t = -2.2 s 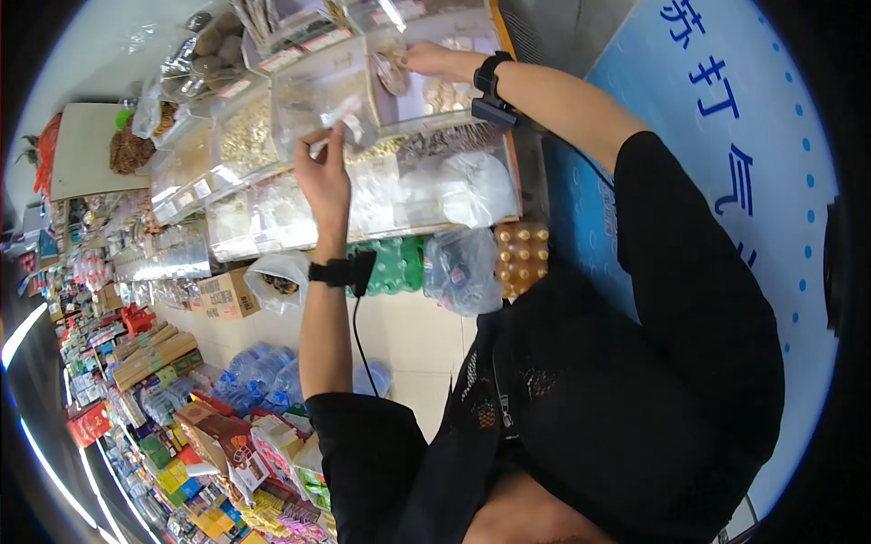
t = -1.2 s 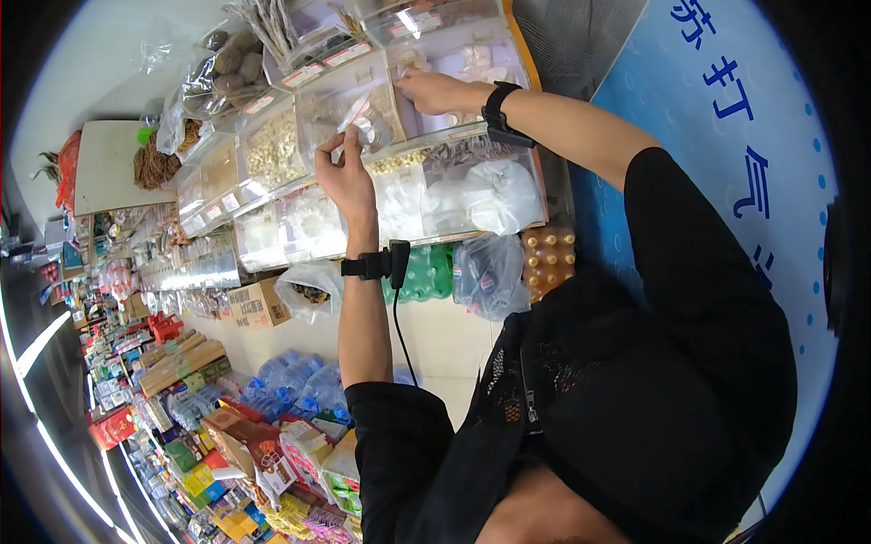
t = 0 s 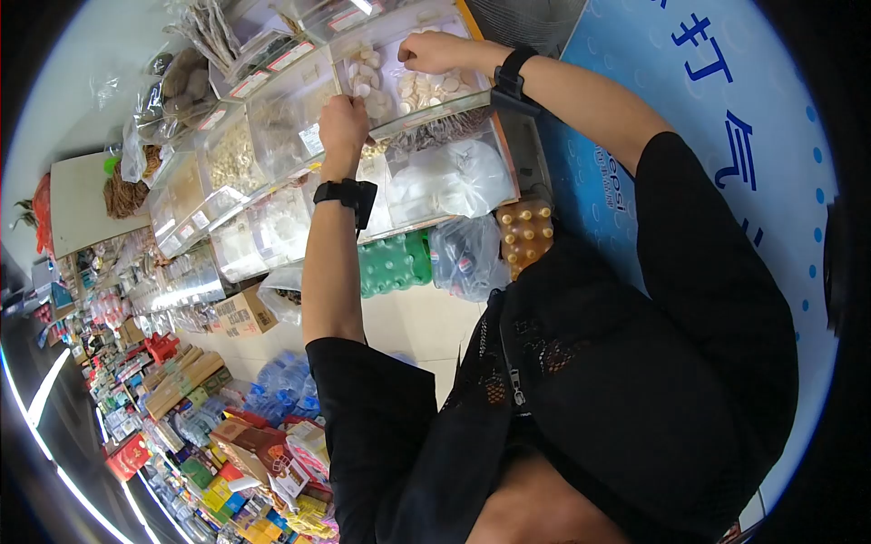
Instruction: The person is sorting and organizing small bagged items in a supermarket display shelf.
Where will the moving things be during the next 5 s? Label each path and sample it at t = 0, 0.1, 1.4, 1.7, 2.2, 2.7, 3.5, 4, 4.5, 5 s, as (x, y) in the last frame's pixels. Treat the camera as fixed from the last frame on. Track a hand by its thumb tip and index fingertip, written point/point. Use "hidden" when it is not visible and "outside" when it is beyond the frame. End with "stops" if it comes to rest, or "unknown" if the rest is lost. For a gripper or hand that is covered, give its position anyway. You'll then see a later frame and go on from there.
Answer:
small bag of white round slices: (415, 87) (422, 85) (399, 67) (386, 57) (370, 57) (366, 56) (376, 62) stops
left hand: (362, 96)/(358, 107) (360, 95)/(353, 104) (376, 132)/(374, 112) (382, 128)/(376, 108) (415, 94)/(403, 73) (419, 93)/(405, 70) (390, 114)/(393, 101) (377, 132)/(380, 115) stops
right hand: (407, 70)/(402, 60) (409, 75)/(398, 65) (401, 65)/(392, 51) (409, 56)/(400, 45) (397, 50)/(391, 47) (411, 55)/(384, 39) (434, 52)/(432, 48) (430, 45)/(431, 38) (455, 96)/(453, 84) (448, 92)/(443, 82)

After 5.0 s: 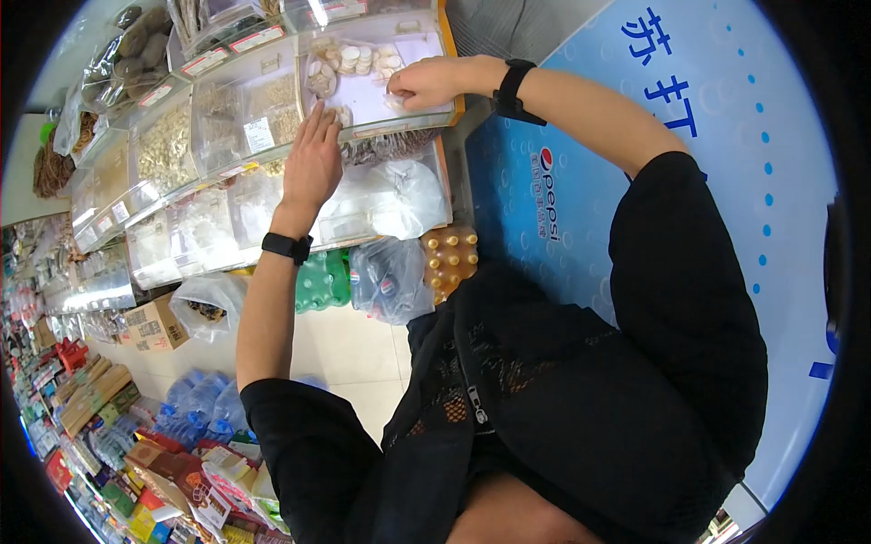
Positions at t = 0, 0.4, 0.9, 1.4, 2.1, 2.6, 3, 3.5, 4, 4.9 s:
small bag of white round slices: (388, 61) (386, 60) (389, 71) (357, 115) (367, 116) stops
small bag of white round slices: (404, 101) (422, 103) (422, 103) (422, 103) (422, 103) (422, 103) (422, 103) (422, 103) (413, 105) (407, 96)
left hand: (333, 143)/(336, 116) (332, 144)/(336, 116) (333, 142)/(336, 117) (329, 148)/(332, 121) (356, 115)/(353, 102) (344, 114)/(348, 107) (348, 128)/(355, 121) (350, 93)/(367, 70) (352, 88)/(364, 64) (323, 129)/(338, 119)
right hand: (412, 107)/(407, 97) (396, 78)/(386, 73) (395, 71)/(391, 70) (361, 118)/(358, 114) (378, 73)/(378, 65) (372, 71)/(373, 67) (364, 65)/(359, 52) (370, 65)/(360, 52) (404, 113)/(410, 88) (383, 99)/(410, 88)

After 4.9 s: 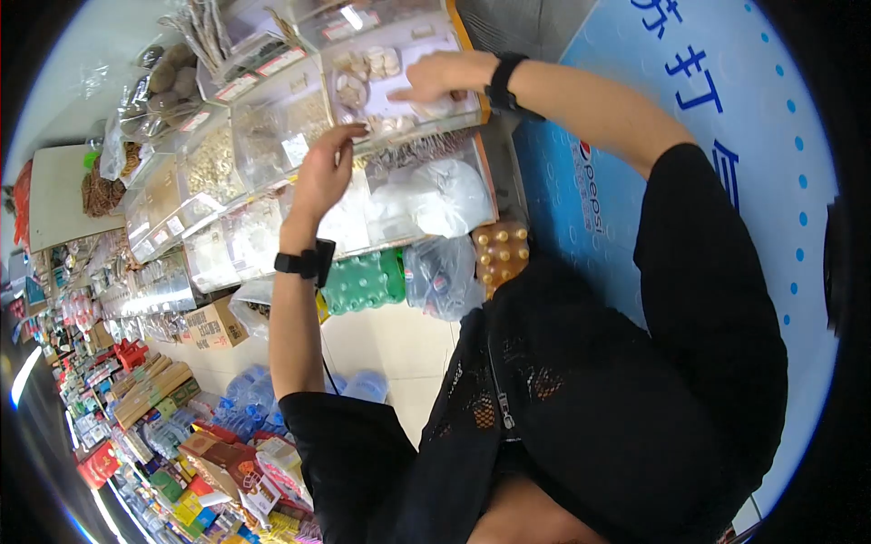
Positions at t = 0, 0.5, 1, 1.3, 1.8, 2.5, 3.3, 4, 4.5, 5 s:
small bag of white round slices: (433, 103) (429, 96) (401, 98) (384, 97) (399, 89) stops
left hand: (354, 145)/(368, 133) (355, 162)/(366, 152) (351, 166)/(362, 152) (352, 162)/(361, 150) (373, 170)/(376, 119) (350, 170)/(366, 124) (360, 141)/(374, 116) (358, 95)/(366, 86) (357, 100)/(367, 88) (388, 103)/(393, 73)
right hand: (410, 109)/(436, 95) (423, 75)/(436, 70) (407, 93)/(403, 79) (398, 100)/(388, 75) (400, 138)/(392, 120) (399, 121)/(397, 115) (394, 149)/(393, 101) (394, 152)/(397, 111) (394, 154)/(399, 117) (394, 152)/(400, 117)

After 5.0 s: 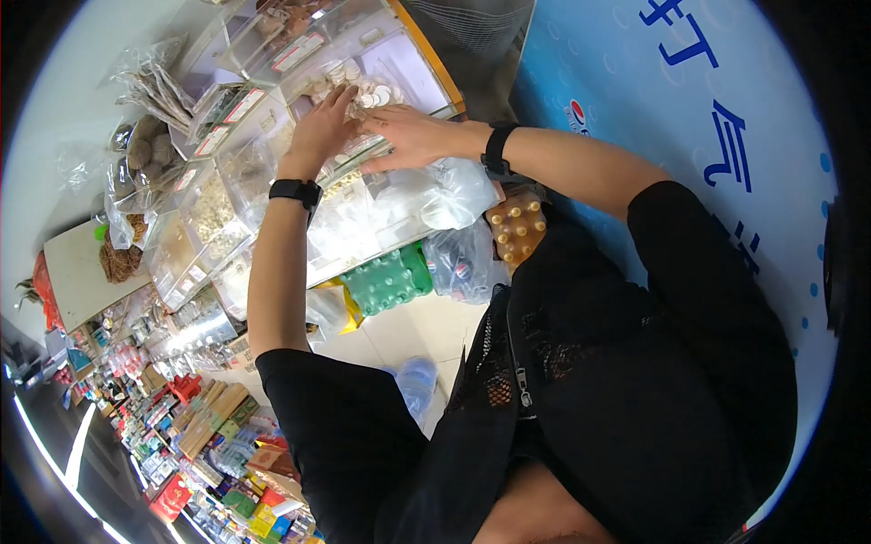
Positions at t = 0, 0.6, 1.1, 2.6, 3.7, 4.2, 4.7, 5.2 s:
small bag of white round slices: (372, 95) (351, 110) (349, 111) (347, 112) hidden hidden hidden hidden
clear bin lid with red price label: (302, 41) hidden hidden (359, 97) stops
left hand: (354, 115)/(350, 83) (335, 162)/(325, 147) (390, 167)/(367, 137) (424, 319)/(417, 306) (376, 449)/(370, 444) (351, 490)/(346, 485) (298, 494)/(292, 489) (262, 473)/(256, 468)
right hand: (370, 168)/(369, 127) (371, 139)/(370, 125) (358, 103)/(356, 93) (409, 132)/(394, 118) (550, 390)/(550, 370) (534, 444)/(535, 425) (420, 444)/(422, 425) (330, 368)/(332, 346)

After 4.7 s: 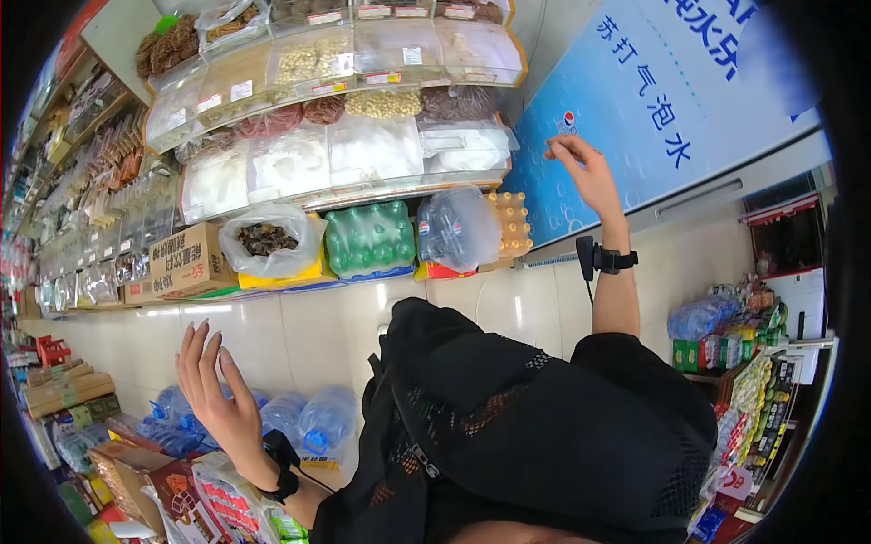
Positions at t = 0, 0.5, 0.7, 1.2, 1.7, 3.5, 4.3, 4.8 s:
clear bin lid with white sticker: (397, 52) (397, 52) (397, 52) (397, 52) (397, 52) (378, 8) outside outside
left hand: (218, 353)/(212, 335) (170, 276)/(168, 260) (188, 208)/(189, 194) (219, 137)/(224, 123) (331, 83)/(334, 55) (344, 80)/(354, 46) stops
right hand: (555, 141)/(548, 137) (485, 76)/(483, 76) (464, 57)/(463, 56) (428, 65)/(430, 40) (428, 70)/(424, 39) (379, 29)/(390, 26) (384, 48)/(389, 51) (378, 47)/(380, 43)

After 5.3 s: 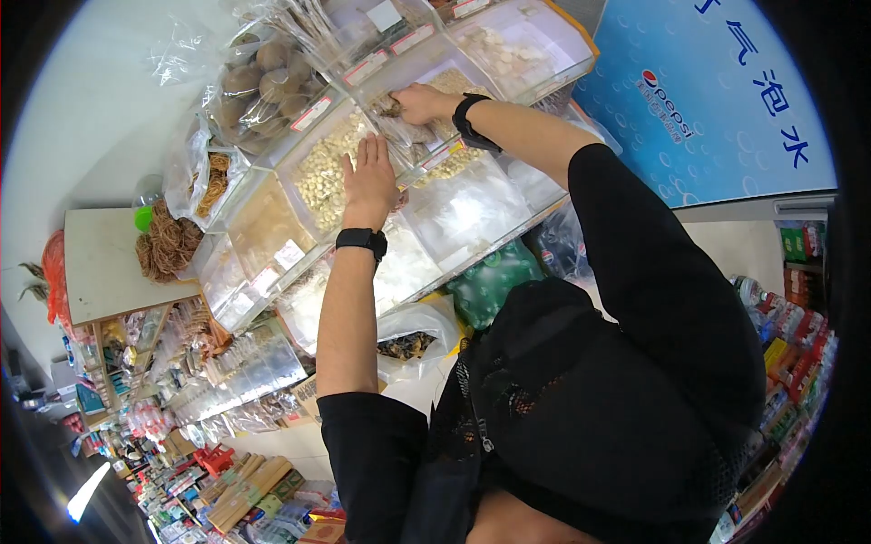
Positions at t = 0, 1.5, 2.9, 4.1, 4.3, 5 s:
clear bin lid with white sticker: (365, 27) (365, 27) (365, 27) (375, 48) (413, 111) (422, 102)
clear bag of beige grains: (449, 88) (450, 104) (455, 106) (423, 139) stops
left hand: (385, 183)/(378, 132) (389, 177)/(377, 132) (397, 188)/(375, 132) (386, 184)/(375, 136) (385, 189)/(360, 149) (335, 213)/(318, 181)
right hand: (406, 109)/(390, 91) (455, 114)/(441, 98) (440, 95)/(422, 99) (429, 79)/(420, 66) (447, 113)/(446, 98) (458, 145)/(453, 124)

